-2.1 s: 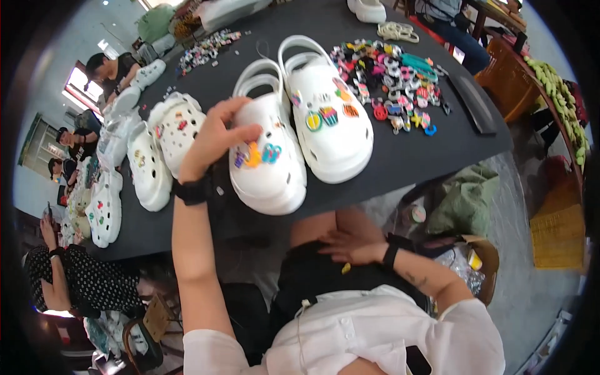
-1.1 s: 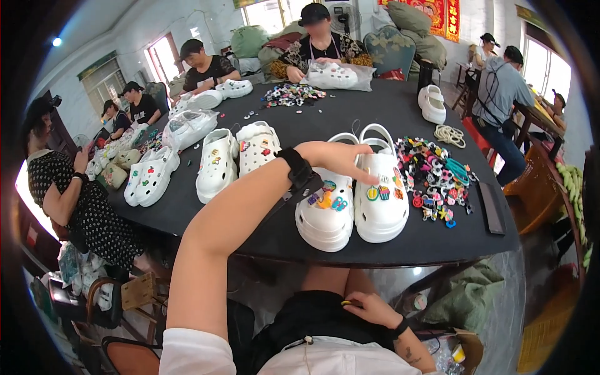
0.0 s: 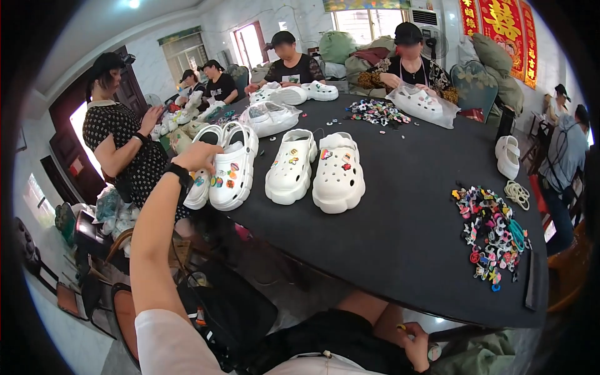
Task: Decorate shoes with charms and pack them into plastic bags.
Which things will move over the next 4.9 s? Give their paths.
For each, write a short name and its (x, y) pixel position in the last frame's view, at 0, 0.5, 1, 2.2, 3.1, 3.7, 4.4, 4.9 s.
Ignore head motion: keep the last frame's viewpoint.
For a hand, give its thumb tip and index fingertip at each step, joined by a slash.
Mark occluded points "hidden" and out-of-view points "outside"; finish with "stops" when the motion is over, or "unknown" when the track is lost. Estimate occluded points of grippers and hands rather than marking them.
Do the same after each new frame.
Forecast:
pair of white clogs with colorful charms: (217, 172) (242, 169) (240, 165) stops
small yellow charm: (401, 327) (399, 327) (398, 330) (470, 287) hidden hidden hidden hidden
green woven sack: (476, 354) (476, 354) (476, 354) (476, 354) (476, 354) (482, 364) (520, 355) (515, 354)
left hand: (212, 173)/(221, 154) (231, 165)/(243, 149) (326, 222)/(345, 209) (338, 270)/(351, 251) (357, 264)/(358, 252) (411, 341)/(427, 339) (474, 362)/(480, 351) (471, 350)/(473, 352)
right hand: (400, 332)/(403, 328) (397, 330)/(401, 327) (396, 335)/(401, 329) (467, 299)/(470, 291) (457, 353)/(456, 351) outside (470, 374)/(478, 362) (467, 369)/(476, 358)

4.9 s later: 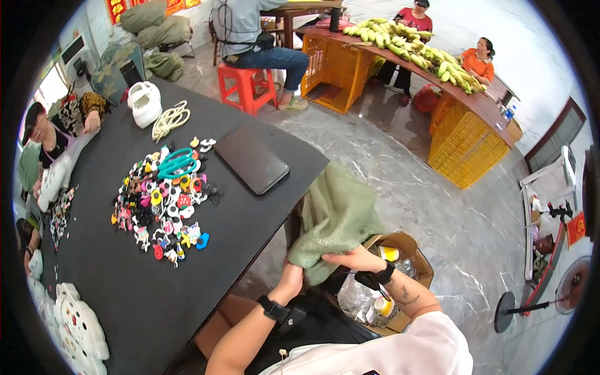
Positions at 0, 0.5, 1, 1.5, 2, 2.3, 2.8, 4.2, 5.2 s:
green woven sack: (336, 220) (360, 210) (344, 218) (332, 234) (348, 228) (365, 219) hidden (373, 240) hidden
pink clog with blue flower and octopus charms: hidden hidden hidden hidden hidden hidden hidden (361, 295) outside
pink clog with purple cup charm: hidden hidden hidden hidden hidden hidden hidden (404, 303) outside
clear plastic bag: hidden hidden hidden hidden hidden hidden hidden (392, 307) (232, 361)
left hand: (306, 248)/(312, 241) (314, 247)/(324, 242) (301, 262)/(306, 258) (241, 267)/(280, 249) (258, 270)/(280, 255) (259, 274)/(281, 261) (258, 275)/(281, 266) (316, 220)/(316, 213) (266, 366)/(261, 336)
right hand: (326, 261)/(319, 245) (379, 157)/(373, 146) (342, 200)/(340, 189) (230, 175)/(223, 166) (204, 194)/(196, 188) (213, 198)/(206, 192) (220, 201)/(213, 197) (416, 268)/(408, 259) outside

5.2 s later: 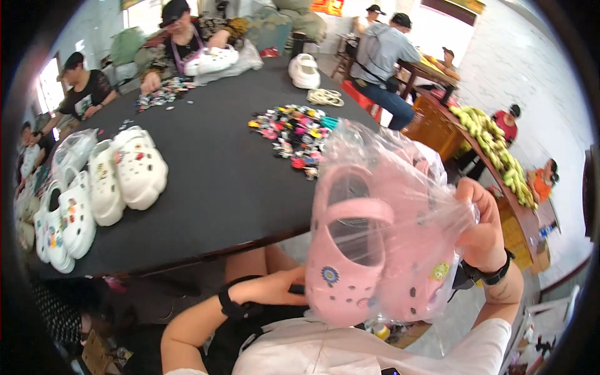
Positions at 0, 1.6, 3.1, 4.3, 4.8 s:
pink clog with blue flower and octopus charms: (345, 251) (187, 239) (191, 227) (205, 207) (188, 194)
pink clog with purple cup charm: (414, 248) (222, 208) (229, 223) (255, 188) (234, 162)
clear plastic bag: (389, 216) (195, 192) (209, 209) (237, 314) (226, 307)
thin clear plastic tie: hidden hidden (183, 105) hidden (194, 86)
left hand: (305, 301)/(319, 273) (199, 307)/(178, 277) (212, 300)/(170, 269) (208, 346)/(205, 335) (209, 299)/(202, 291)
right hand: (447, 235)/(461, 210) (213, 199)/(207, 129) (209, 182)/(195, 175) (239, 150)/(221, 148) (251, 318)/(187, 272)

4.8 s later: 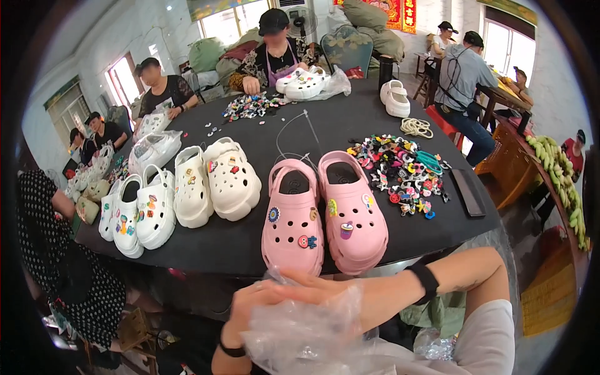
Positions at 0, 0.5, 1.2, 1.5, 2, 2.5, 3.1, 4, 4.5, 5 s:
clear plastic bag: (305, 328) (366, 257) (356, 251) (367, 140) (333, 161) (326, 175) (328, 180) (338, 180) (339, 189) (340, 184)
thin clear plastic tie: (306, 117) (306, 117) (306, 117) (306, 117) (306, 117) (306, 117) (309, 136) (301, 129) (301, 119) (306, 123)
left hand: (285, 316)/(280, 308) (353, 311)/(344, 267) (365, 305)/(368, 257) (351, 270)/(351, 231) (352, 270)/(351, 236) (329, 284)/(339, 245) (306, 149)/(305, 142) (292, 120)/(296, 132) (291, 109)/(296, 120) (297, 110)/(302, 121)
right hand: (328, 341)/(281, 296) (356, 256)/(351, 242) (374, 253)/(357, 231) (363, 150)/(361, 137) (343, 189)/(340, 160) (331, 177)/(323, 177) (331, 219)/(335, 188) (353, 192)/(354, 181) (332, 227)/(344, 210) (428, 160)/(426, 153)

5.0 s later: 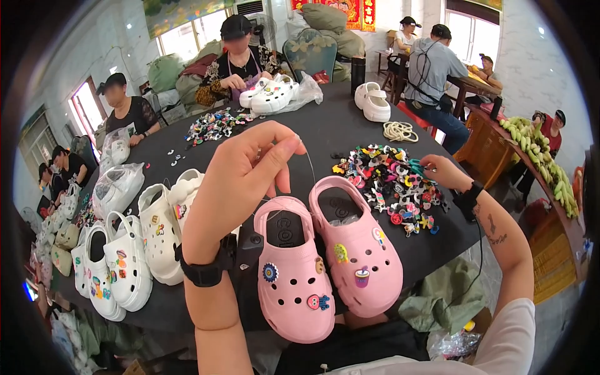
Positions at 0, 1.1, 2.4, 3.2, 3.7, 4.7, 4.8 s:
teal-handled scissors: (416, 168) (366, 198) (423, 181) stops
thin clear plastic tie: (307, 155) (316, 152) (388, 231) hidden hidden hidden hidden
small blue and white charm: hidden hidden hidden (436, 230) (436, 230) (398, 257) (395, 262)
left hand: (294, 138)/(299, 151) (301, 142)/(309, 148) (361, 240)/(387, 223) (310, 259)/(321, 223) (312, 240)/(322, 198) (330, 243)/(332, 229) (333, 246)/(337, 230)
right hand: (425, 168)/(421, 160) (378, 221)/(376, 182) (398, 247)/(387, 239) (485, 354)/(487, 356) (460, 252)/(460, 244) (405, 260)/(396, 254) (402, 262)/(393, 257)

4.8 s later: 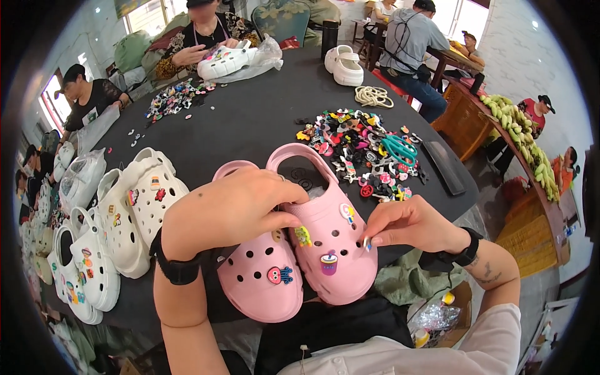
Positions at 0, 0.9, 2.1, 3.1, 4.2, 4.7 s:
pink clog with blue flower and octopus charms: (259, 258) (259, 258) (259, 258) (273, 240) (268, 238) (268, 240)
pink clog with purple cup charm: (330, 230) (327, 232) (328, 230) (336, 211) (330, 209) (330, 209)
small blue and white charm: (367, 244) (365, 243) (353, 246) (367, 218) stops
left hand: (293, 227)/(298, 207) (295, 224)/(298, 208) (294, 224)/(295, 208) (284, 222)/(279, 186) (249, 228)/(244, 192) (247, 238)/(259, 197)
right hand: (376, 243)/(365, 237) (376, 241)/(371, 234) (351, 242)/(349, 207) (367, 277)/(367, 206) (411, 191)/(405, 185) (426, 179)/(425, 172)

